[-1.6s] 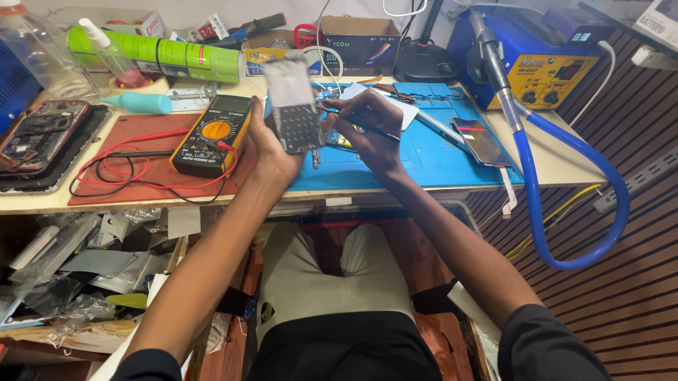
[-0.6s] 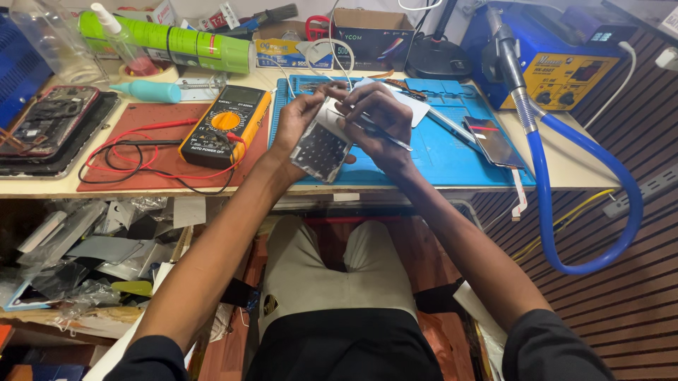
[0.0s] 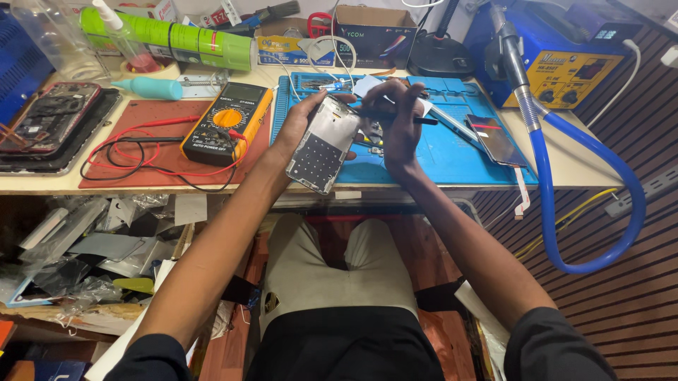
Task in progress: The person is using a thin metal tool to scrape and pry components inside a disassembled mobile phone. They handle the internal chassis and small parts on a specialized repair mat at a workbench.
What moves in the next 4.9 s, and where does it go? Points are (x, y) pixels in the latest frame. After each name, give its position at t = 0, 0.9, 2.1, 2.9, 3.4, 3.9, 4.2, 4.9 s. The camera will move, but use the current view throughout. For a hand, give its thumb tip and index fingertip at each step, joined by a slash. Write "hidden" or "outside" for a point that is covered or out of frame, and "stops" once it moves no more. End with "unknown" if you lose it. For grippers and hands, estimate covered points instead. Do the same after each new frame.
thin metal tool: (407, 119) (374, 129) (370, 136) (371, 129) (373, 125) (371, 128) stops
right hand: (422, 86)/(371, 100) (338, 124)/(349, 121) (340, 133)/(349, 132) (337, 121)/(348, 123) (341, 120)/(352, 119) (340, 122)/(349, 122) (341, 129)/(351, 131) (340, 128)/(346, 129)

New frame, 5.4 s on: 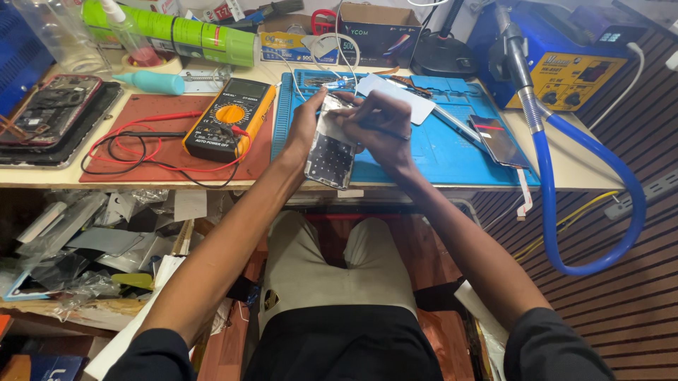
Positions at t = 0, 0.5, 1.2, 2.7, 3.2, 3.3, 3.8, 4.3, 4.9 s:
right hand: (343, 124)/(352, 122) (340, 126)/(351, 127) (338, 141)/(354, 143) (340, 135)/(349, 135) (341, 133)/(352, 136) (340, 133)/(352, 137) (345, 129)/(357, 131) (347, 121)/(359, 123) (352, 114)/(363, 117)

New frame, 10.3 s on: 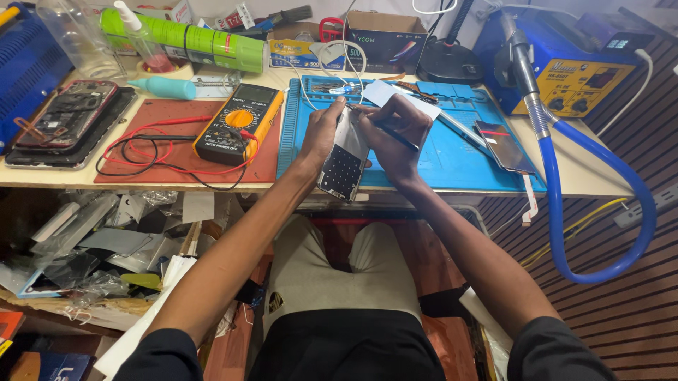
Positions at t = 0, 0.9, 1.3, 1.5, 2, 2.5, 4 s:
silver and black phone chassis: (345, 153) (343, 153) (358, 147) (354, 132) stops
thin metal tool: (390, 131) (381, 132) (377, 131) (375, 134) (366, 141) stops
left hand: (340, 94)/(364, 117) (332, 95)/(365, 117) (322, 85)/(360, 78) (326, 89)/(350, 69) (298, 87)/(336, 90) (304, 94)/(344, 92) (305, 92)/(343, 91)
right hand: (364, 115)/(372, 121) (353, 118)/(362, 120) (350, 119)/(356, 116) (342, 121)/(350, 119) (335, 136)/(340, 130) (336, 132)/(342, 131) (333, 137)/(341, 134)

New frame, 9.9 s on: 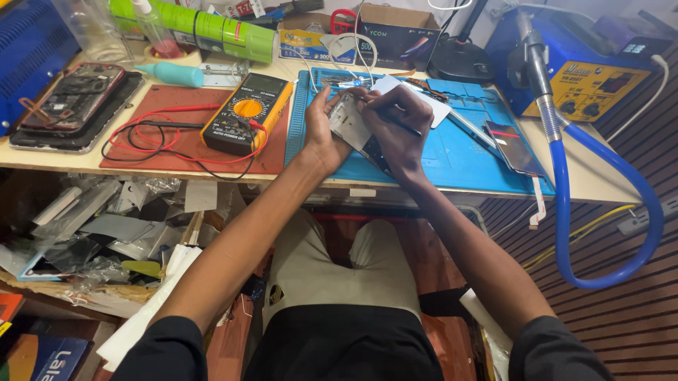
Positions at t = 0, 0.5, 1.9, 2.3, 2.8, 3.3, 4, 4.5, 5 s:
silver and black phone chassis: (367, 135) (367, 135) (381, 133) (380, 130) (373, 124) (365, 106) stops
thin metal tool: (391, 119) (389, 119) (407, 121) (402, 123) (396, 128) (378, 135) (377, 136) (387, 131) (385, 131)
left hand: (326, 86)/(360, 89) (333, 85)/(363, 89) (360, 96)/(399, 103) (353, 96)/(388, 108) (356, 77)/(399, 79) (344, 85)/(370, 64) (349, 77)/(380, 51) (342, 93)/(370, 71) (344, 91)/(373, 68)
right hand: (362, 106)/(370, 104) (363, 106)/(370, 106) (370, 119)/(378, 116) (363, 120)/(374, 118) (361, 129)/(368, 126) (343, 129)/(352, 127) (348, 126)/(354, 124) (354, 118)/(363, 116) (354, 116)/(362, 115)

